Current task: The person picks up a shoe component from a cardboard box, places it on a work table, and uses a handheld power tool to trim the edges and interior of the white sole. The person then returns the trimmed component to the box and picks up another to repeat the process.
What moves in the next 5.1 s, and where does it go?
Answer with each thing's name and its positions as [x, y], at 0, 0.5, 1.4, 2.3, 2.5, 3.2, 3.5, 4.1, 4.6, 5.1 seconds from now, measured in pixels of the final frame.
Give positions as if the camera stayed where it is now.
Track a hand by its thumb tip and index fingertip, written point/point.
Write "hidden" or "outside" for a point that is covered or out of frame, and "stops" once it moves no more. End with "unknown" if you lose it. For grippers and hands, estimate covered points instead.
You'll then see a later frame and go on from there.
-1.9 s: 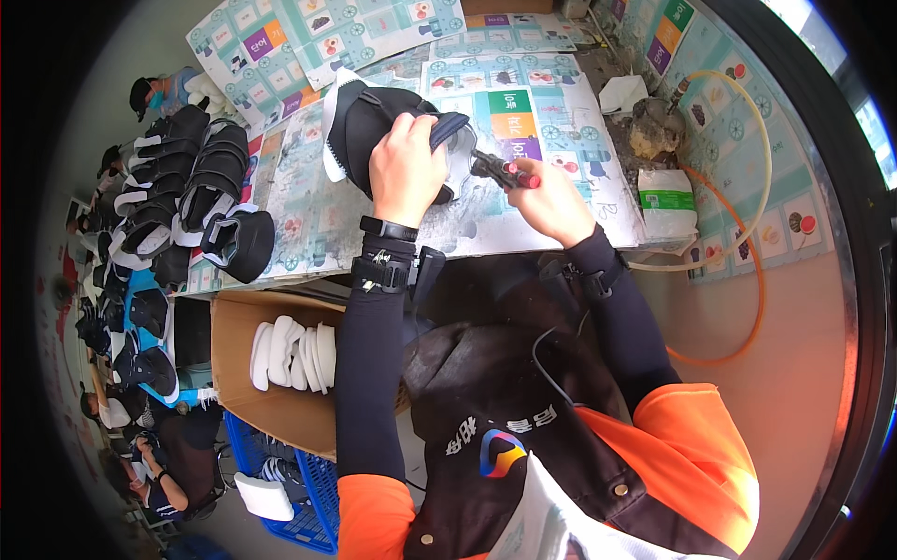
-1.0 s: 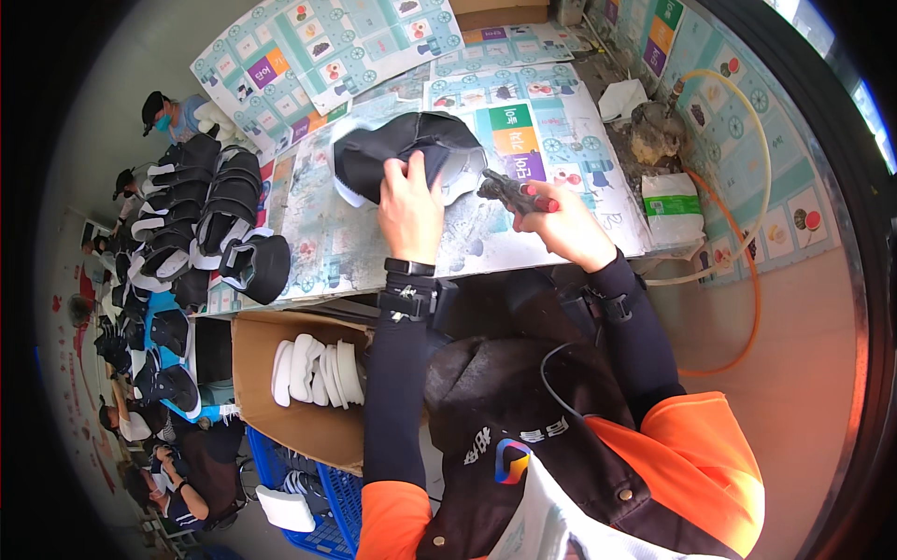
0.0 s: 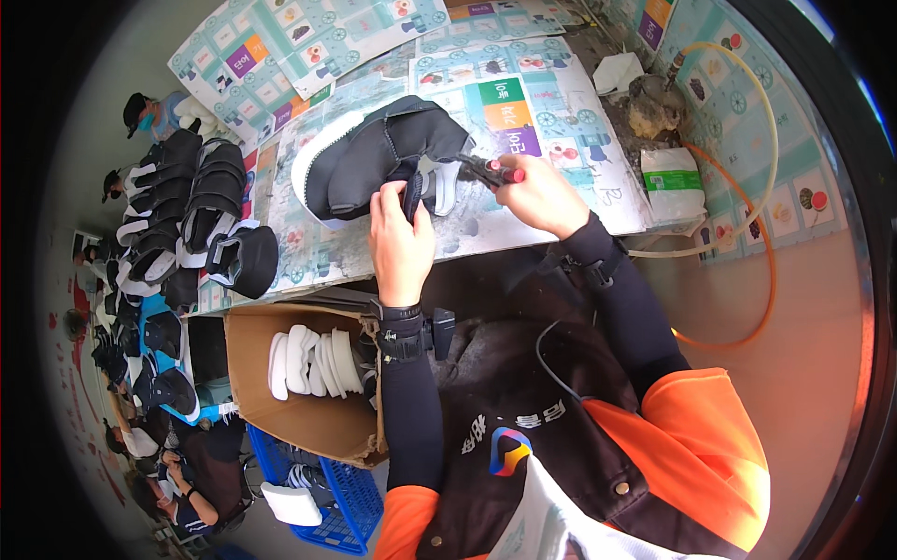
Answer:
black shoe upper with white lining: [378, 158] [379, 169] [379, 166] [387, 170] [393, 188] [405, 226] [366, 192] [402, 173] stops
spray gun with red knob: [491, 171] [482, 190] [496, 174] [582, 152] [583, 172] [583, 172] [565, 160] [541, 182] [551, 200] [559, 206]
left hand: [418, 205]/[403, 185] [416, 219]/[402, 202] [418, 217]/[404, 202] [319, 217]/[309, 205] [325, 233]/[318, 216] [326, 256]/[316, 237] [298, 191]/[311, 186] [357, 149]/[361, 159] stops
right hand: [499, 189]/[499, 177] [503, 207]/[496, 202] [512, 187]/[507, 186] [543, 176]/[558, 142] [470, 190]/[485, 145] [468, 152]/[485, 162] [556, 187]/[573, 158] [545, 212]/[532, 198] [545, 236]/[537, 225] [556, 240]/[550, 230]

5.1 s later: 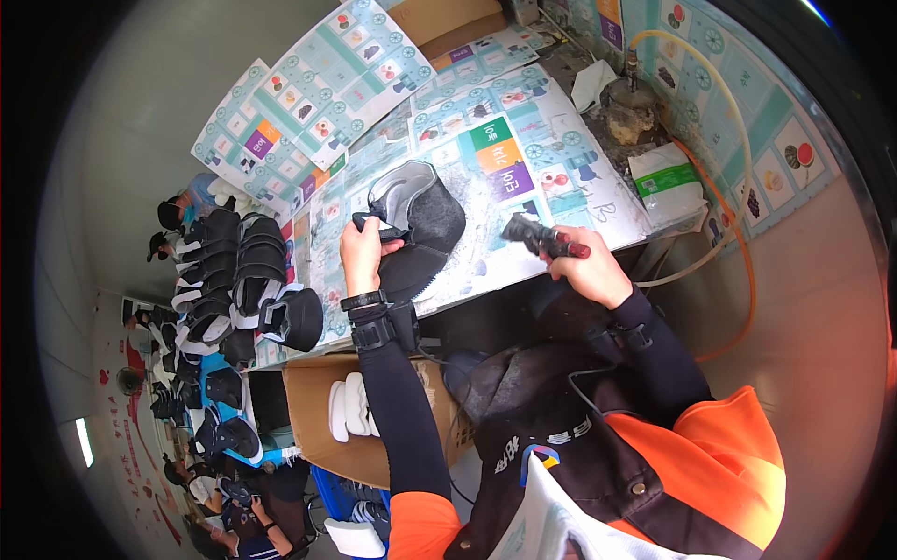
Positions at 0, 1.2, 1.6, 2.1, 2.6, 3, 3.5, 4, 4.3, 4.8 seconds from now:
black shoe upper with white lining: [418, 227] [410, 226] [390, 214] [404, 232] [403, 218] [414, 230] [420, 225] [388, 303] [317, 388] hidden
spray gun with red knob: [542, 238] [552, 262] [549, 260] [528, 286] [534, 254] [521, 264] [551, 259] [585, 140] [552, 161] [553, 181]
left hand: [371, 218]/[378, 225] [367, 213]/[364, 195] [352, 191]/[357, 172] [371, 208]/[377, 191] [364, 202]/[375, 185] [375, 212]/[388, 196] [383, 207]/[395, 191] [343, 306]/[334, 289] [263, 414]/[263, 407] [171, 411]/[163, 403]
right hand: [551, 268]/[546, 260] [560, 290]/[555, 278] [559, 292]/[550, 279] [545, 306]/[540, 295] [546, 286]/[535, 274] [538, 286]/[531, 278] [561, 288]/[554, 280] [594, 159]/[589, 132] [555, 189]/[544, 165] [473, 261]/[460, 250]

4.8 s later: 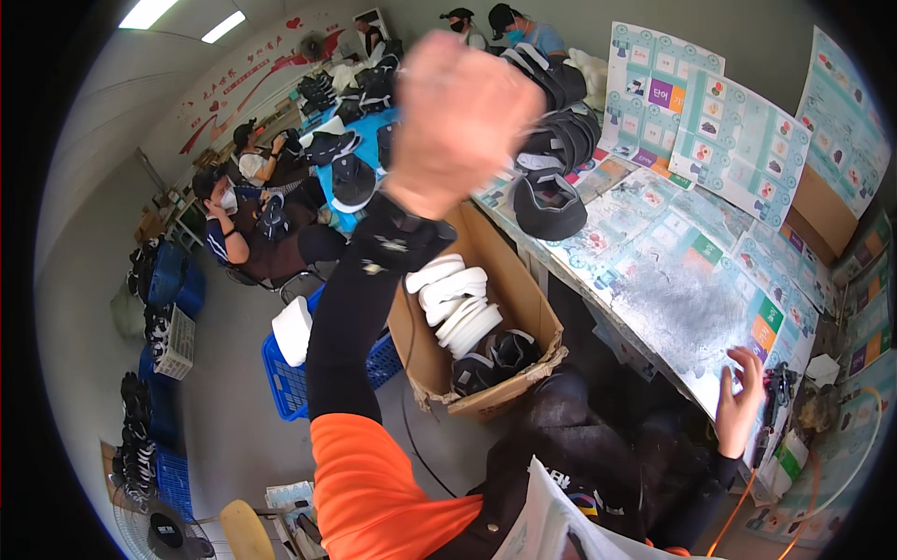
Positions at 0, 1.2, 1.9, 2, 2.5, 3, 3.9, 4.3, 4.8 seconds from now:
black shoe upper with white lining: [549, 204] [549, 204] [549, 204] [549, 204] [549, 204] [549, 204] [559, 257] [575, 382] [587, 389]
left hand: [498, 110]/[509, 96] [538, 288]/[536, 283] [525, 377]/[518, 373] [525, 376]/[518, 373] [522, 379]/[515, 373] [523, 379]/[515, 372] [548, 264]/[539, 243] [542, 366]/[525, 299] [434, 302]/[509, 288]
right hand: [728, 370]/[731, 356] [603, 321]/[599, 326] [732, 359]/[735, 350] [733, 362]/[736, 353] [715, 382]/[720, 372] [712, 383]/[714, 374] [673, 396]/[690, 367] [614, 399]/[614, 356] [635, 384]/[632, 359]

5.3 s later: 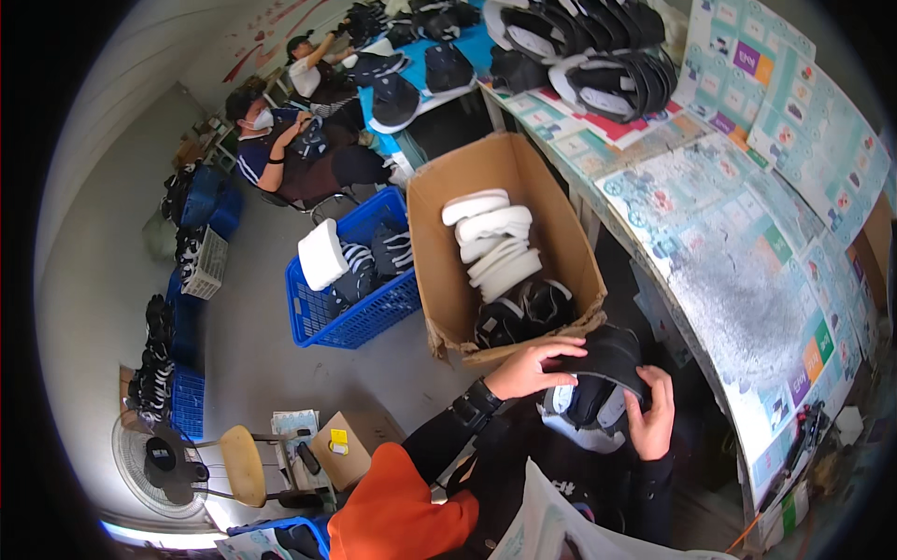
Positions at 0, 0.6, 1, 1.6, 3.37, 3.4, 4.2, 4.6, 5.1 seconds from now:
spray gun with red knob: [807, 431] [807, 431] [807, 431] [807, 431] [814, 388] [813, 388] [798, 386] [809, 373] [801, 371]
black shoe upper with white lining: [594, 385] [595, 391] [601, 387] [601, 384] [743, 260] stops
left hand: [573, 382]/[585, 355] [567, 358]/[568, 360] [576, 368]/[578, 361] [590, 342]/[594, 350] [759, 227]/[756, 230] [759, 227]/[756, 230] [757, 227]/[751, 223] stops
right hand: [632, 394]/[643, 372] [649, 392]/[651, 392] [648, 394]/[652, 393] [640, 390]/[650, 357] [803, 411]/[806, 409] [800, 409]/[801, 401] [790, 405]/[788, 400] [796, 391]/[796, 382] [791, 391]/[789, 381]

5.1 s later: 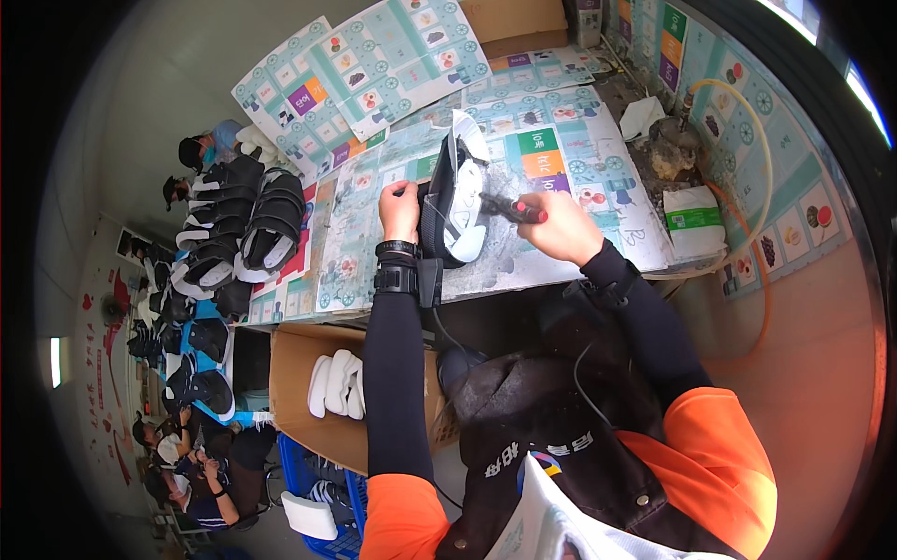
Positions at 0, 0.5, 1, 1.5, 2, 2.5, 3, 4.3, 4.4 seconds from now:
spray gun with red knob: [512, 210] [514, 235] [519, 247] [521, 209] [515, 225] [523, 223] [535, 206] [517, 223] [516, 226]
black shoe upper with white lining: [455, 192] [456, 195] [454, 196] [447, 186] [450, 190] [450, 192] [453, 181] [450, 226] [450, 228]
left hand: [411, 183]/[408, 183] [411, 186]/[405, 184] [396, 185]/[391, 180] [397, 185]/[394, 179] [403, 179]/[396, 182] [404, 180]/[394, 184] [407, 171]/[400, 157] [411, 176]/[419, 188] [412, 175]/[419, 188]
right hand: [529, 225]/[524, 219] [534, 244]/[530, 242] [533, 261]/[535, 255] [529, 227]/[524, 224] [532, 232]/[527, 232] [543, 232]/[538, 231] [545, 221]/[537, 214] [540, 225]/[536, 226] [537, 231]/[535, 229]

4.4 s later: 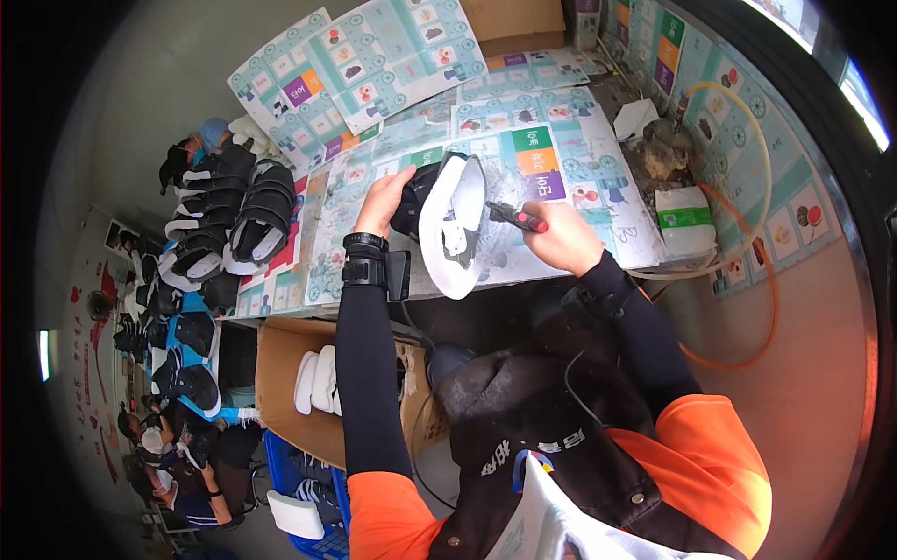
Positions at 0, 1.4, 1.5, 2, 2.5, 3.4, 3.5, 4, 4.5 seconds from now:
spray gun with red knob: [516, 217] [522, 200] [518, 216] [519, 229] [591, 205] [564, 206] [553, 207] [536, 214] [537, 224]
black shoe upper with white lining: [444, 221] [450, 222] [448, 224] [450, 221] [449, 220] [455, 189] [463, 183] [461, 182] [451, 174]
left hand: [409, 167]/[415, 181] [409, 177]/[414, 184] [409, 177]/[413, 184] [409, 175]/[413, 180] [444, 209]/[434, 206] [470, 148]/[468, 146] [487, 150]/[479, 148] [500, 154]/[488, 149] [476, 138]/[476, 138]
right hand: [533, 224]/[531, 224] [533, 216]/[536, 221] [535, 225]/[537, 230] [534, 248]/[536, 252] [597, 235]/[582, 224] [575, 233]/[568, 229] [563, 227]/[561, 223] [552, 223]/[551, 222] [555, 236]/[550, 233]

